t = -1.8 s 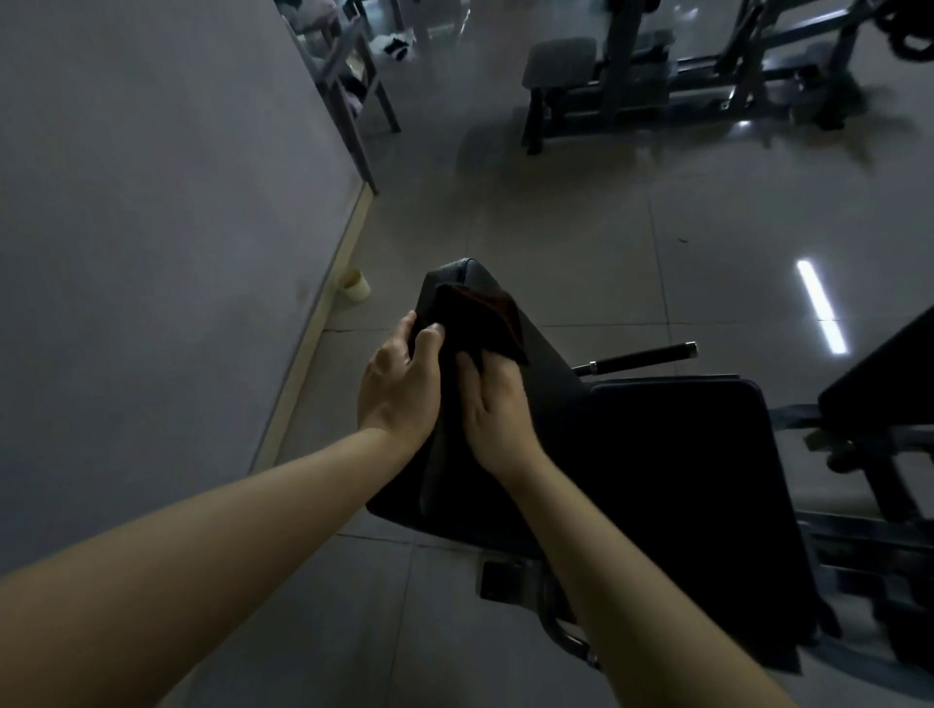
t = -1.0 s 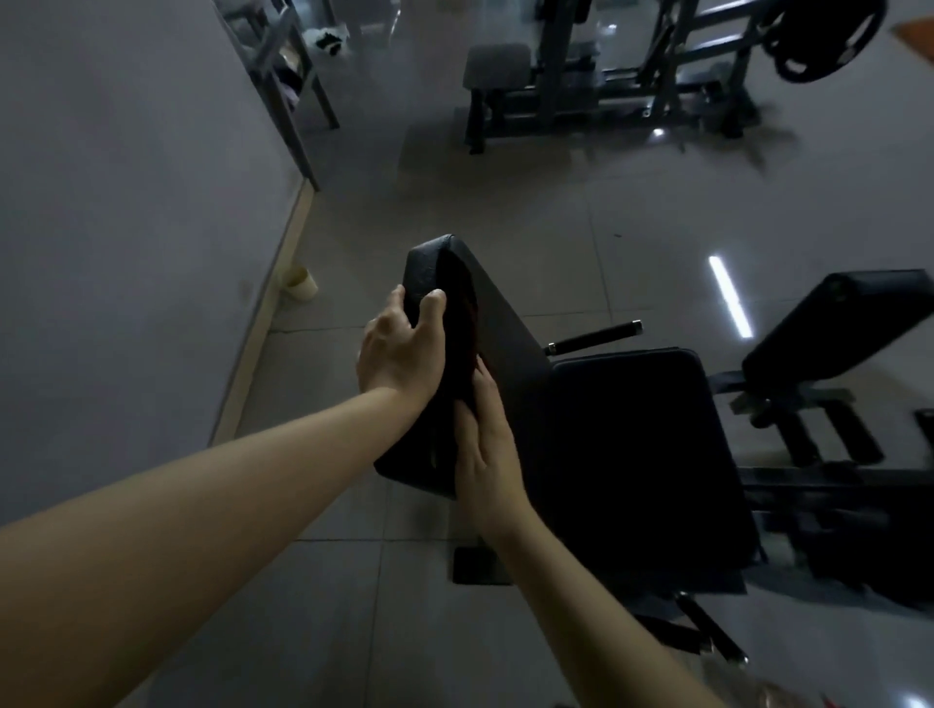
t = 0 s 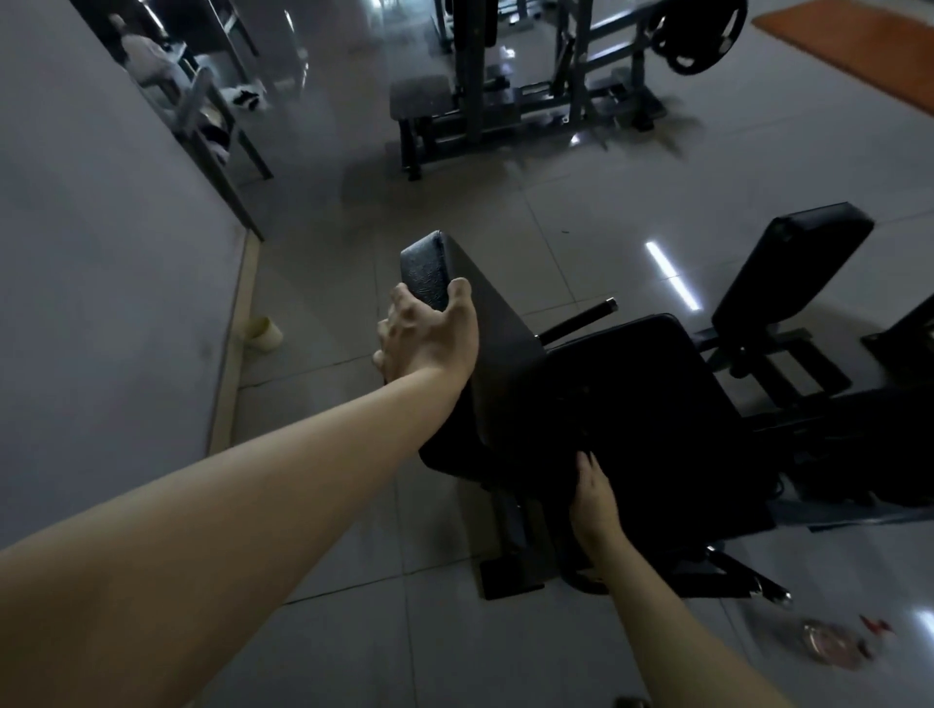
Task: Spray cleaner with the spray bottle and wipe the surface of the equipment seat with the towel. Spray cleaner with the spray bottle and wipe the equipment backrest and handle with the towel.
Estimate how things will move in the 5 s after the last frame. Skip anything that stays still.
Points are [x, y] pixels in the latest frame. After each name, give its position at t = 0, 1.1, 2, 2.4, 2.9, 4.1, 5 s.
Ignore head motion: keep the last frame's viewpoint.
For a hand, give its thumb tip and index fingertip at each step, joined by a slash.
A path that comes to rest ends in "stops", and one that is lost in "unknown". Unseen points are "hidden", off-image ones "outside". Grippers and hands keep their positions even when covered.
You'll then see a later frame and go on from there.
dark brown towel: [581, 431] [445, 266] [447, 226] [432, 328] [518, 531] outside [929, 703]
clear spray bottle with red nozzle: [841, 642] [841, 642] [841, 642] [841, 642] [841, 642] [841, 642] [899, 679]
left hand: [447, 278]/[412, 287] [451, 266]/[411, 275] [431, 267]/[397, 281] [414, 326]/[404, 320] [478, 557]/[485, 479] [927, 646]/[913, 651] outside
right hand: [583, 461]/[581, 453] [478, 290]/[467, 270] [455, 267]/[431, 249] [446, 398]/[430, 388] [556, 565]/[528, 520] outside outside/[933, 702]

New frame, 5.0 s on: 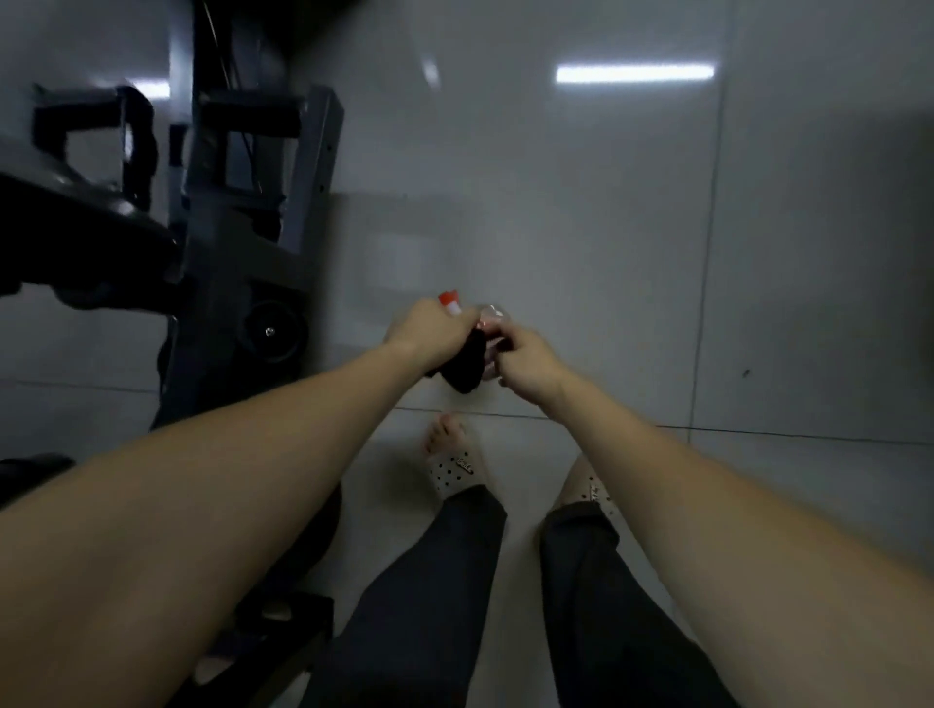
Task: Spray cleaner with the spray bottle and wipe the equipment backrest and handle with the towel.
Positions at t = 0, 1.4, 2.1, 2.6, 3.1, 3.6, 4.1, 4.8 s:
dark brown towel: [466, 362] hidden hidden outside outside outside outside outside
clear spray bottle with red nozzle: [476, 315] hidden hidden outside outside outside outside outside

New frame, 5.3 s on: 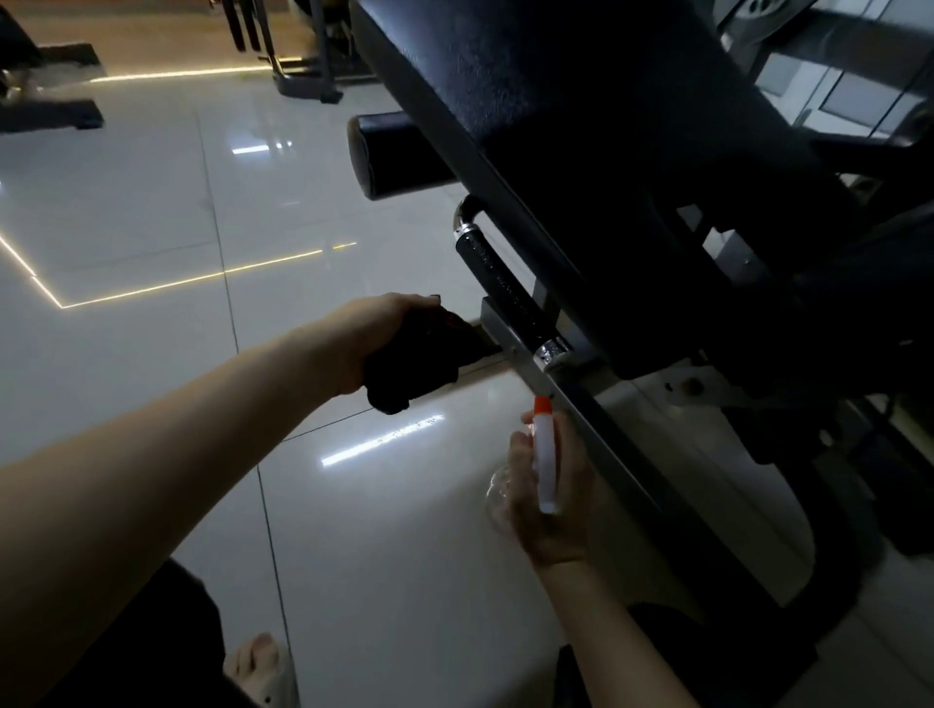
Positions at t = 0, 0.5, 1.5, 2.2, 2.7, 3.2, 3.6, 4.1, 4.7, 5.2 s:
dark brown towel: [420, 355] [433, 378] [326, 438] [353, 433] [367, 437] [500, 391] [512, 338] [521, 371] [513, 367] [517, 304]
clear spray bottle with red nozzle: [497, 450] [535, 493] [432, 569] [417, 530] [420, 552] stops
left hand: [441, 301]/[442, 335] [458, 329]/[445, 347] [365, 359]/[348, 379] [370, 371]/[365, 384] [406, 381]/[415, 379] [487, 294]/[513, 281] [458, 327]/[455, 330] [490, 334]/[485, 326] [511, 347]/[514, 347] [529, 323]/[520, 346]

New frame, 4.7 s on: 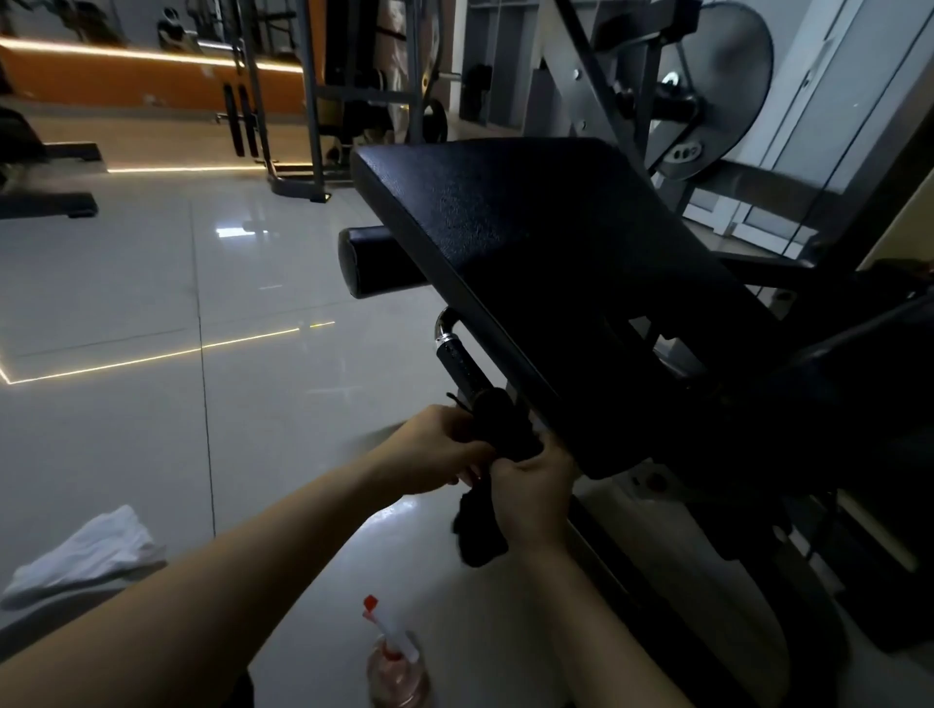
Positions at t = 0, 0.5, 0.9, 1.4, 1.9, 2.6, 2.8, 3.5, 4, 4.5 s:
dark brown towel: [492, 467] [494, 406] [457, 515] [481, 523] [482, 454] [481, 506] [476, 397] [472, 394] [466, 365] [435, 361]
left hand: [489, 448]/[492, 447] [506, 425]/[498, 446] [511, 429]/[502, 447] [496, 430]/[492, 465] [458, 397]/[468, 418] [478, 371]/[483, 401] [494, 404]/[506, 434] [489, 401]/[496, 418] [467, 352]/[456, 380] [409, 332]/[426, 350]
right hand: [502, 468]/[500, 429] [488, 457]/[510, 419] [499, 457]/[504, 427] [492, 469]/[487, 449] [482, 390]/[500, 404] [490, 398]/[497, 383] [494, 444]/[508, 389] [498, 450]/[512, 385] [476, 401]/[487, 364] [439, 349]/[475, 350]

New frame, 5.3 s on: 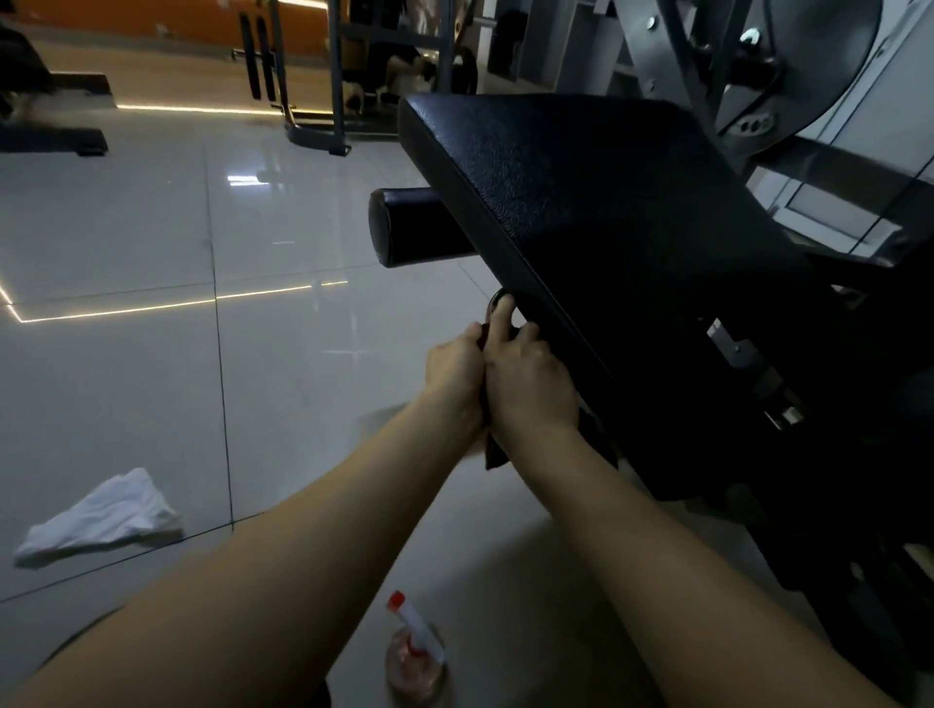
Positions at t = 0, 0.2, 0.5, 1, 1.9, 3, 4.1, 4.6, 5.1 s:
dark brown towel: [492, 423] [513, 365] [502, 342] [535, 414] [500, 359] [507, 349] [517, 333] [502, 348] [512, 350]
left hand: [488, 327]/[503, 338] [540, 364]/[523, 371] [520, 331]/[507, 336] [476, 285]/[489, 313] [501, 285]/[517, 300] [499, 297]/[517, 310] [503, 315]/[509, 335] [499, 277]/[517, 299] [508, 346]/[520, 390]
right hand: [512, 344]/[522, 291] [548, 468]/[564, 383] [573, 368]/[568, 348] [574, 307]/[605, 308] [585, 305]/[607, 310] stops

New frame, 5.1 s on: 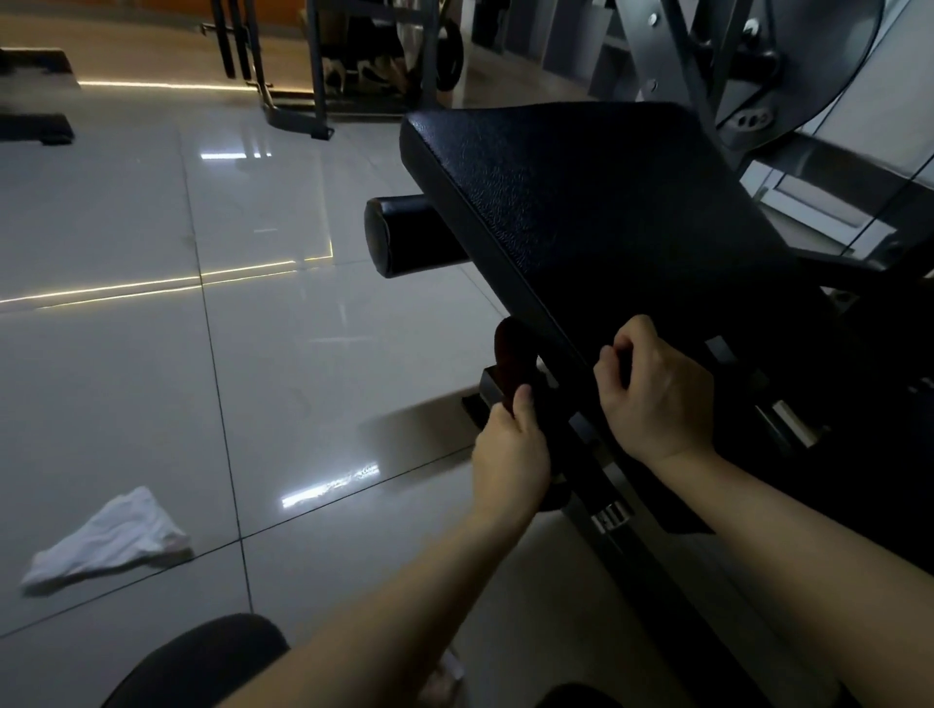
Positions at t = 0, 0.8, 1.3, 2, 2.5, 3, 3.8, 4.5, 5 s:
dark brown towel: [525, 387] [545, 428] [537, 403] [548, 427] [553, 434] [604, 544] [515, 513] [541, 416] [523, 401]
left hand: [522, 385]/[534, 426] [542, 383]/[534, 418] [537, 366]/[549, 392] [582, 425]/[572, 434] [550, 379]/[565, 406] [634, 477]/[630, 496] [572, 452]/[556, 462] [507, 349]/[496, 355] [493, 292]/[520, 321]

